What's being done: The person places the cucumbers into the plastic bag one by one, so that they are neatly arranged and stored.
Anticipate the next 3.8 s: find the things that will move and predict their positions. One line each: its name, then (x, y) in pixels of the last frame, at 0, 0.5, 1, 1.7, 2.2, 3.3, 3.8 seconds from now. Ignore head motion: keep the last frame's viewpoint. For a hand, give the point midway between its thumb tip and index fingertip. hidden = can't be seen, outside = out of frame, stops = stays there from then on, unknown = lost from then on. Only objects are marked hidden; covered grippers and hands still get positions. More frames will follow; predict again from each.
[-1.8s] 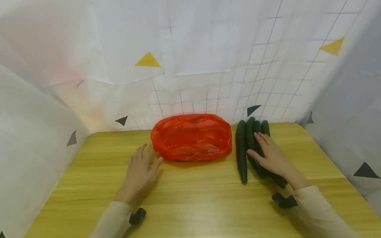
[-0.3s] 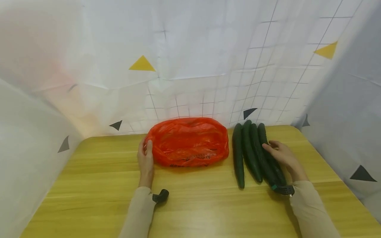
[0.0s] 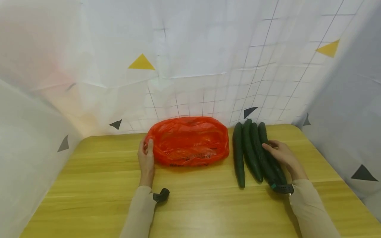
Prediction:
dark green cucumber: (270, 153) (271, 153) (273, 153) (282, 142) (288, 123) (278, 113) (261, 113)
right hand: (270, 142) (271, 143) (275, 141) (289, 130) (296, 120) (281, 114) (264, 115)

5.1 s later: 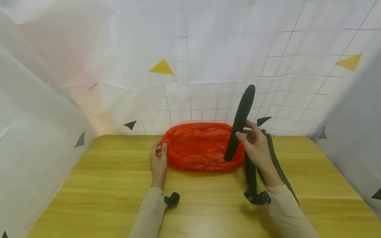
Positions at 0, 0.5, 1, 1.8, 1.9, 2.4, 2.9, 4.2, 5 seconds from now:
dark green cucumber: (239, 124) (229, 126) (223, 129) (216, 137) (214, 138) (212, 143) (209, 148) (205, 157) (204, 160)
right hand: (243, 127) (236, 131) (230, 134) (223, 141) (222, 142) (219, 145) (216, 149) (213, 157) (211, 160)

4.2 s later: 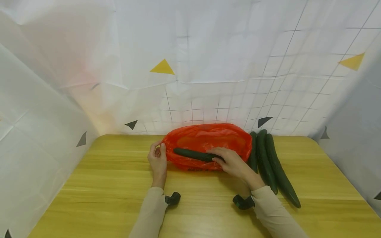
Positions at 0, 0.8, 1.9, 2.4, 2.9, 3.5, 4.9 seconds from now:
right hand: (214, 157) (212, 160) (212, 162) (212, 163) (216, 161) (229, 151) (272, 138)

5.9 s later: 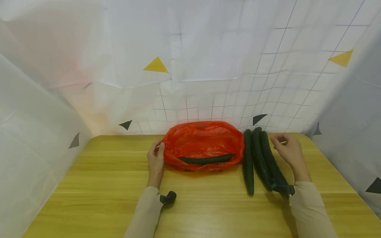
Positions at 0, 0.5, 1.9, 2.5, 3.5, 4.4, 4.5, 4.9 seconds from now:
dark green cucumber: (273, 167) (273, 167) (273, 166) (274, 165) (275, 155) (276, 140) (277, 139) (280, 132)
right hand: (277, 138) (274, 144) (272, 151) (274, 149) (278, 138) (285, 127) (287, 126) (288, 123)

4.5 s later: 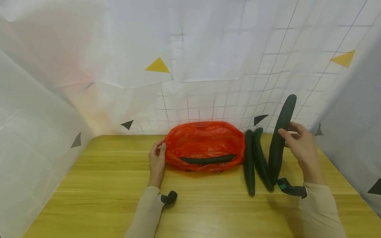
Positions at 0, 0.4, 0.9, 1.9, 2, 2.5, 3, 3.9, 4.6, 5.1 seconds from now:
dark green cucumber: (279, 139) (282, 132) (285, 123) (275, 121) (274, 121) (267, 119) (259, 120) (246, 123) (230, 129) (219, 137)
right hand: (288, 126) (290, 123) (295, 119) (286, 117) (284, 117) (270, 121) (261, 123) (248, 127) (235, 132) (223, 137)

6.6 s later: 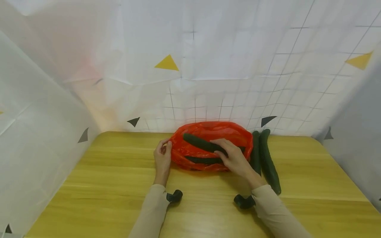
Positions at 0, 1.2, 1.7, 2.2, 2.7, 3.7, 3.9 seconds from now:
dark green cucumber: (213, 147) (210, 154) stops

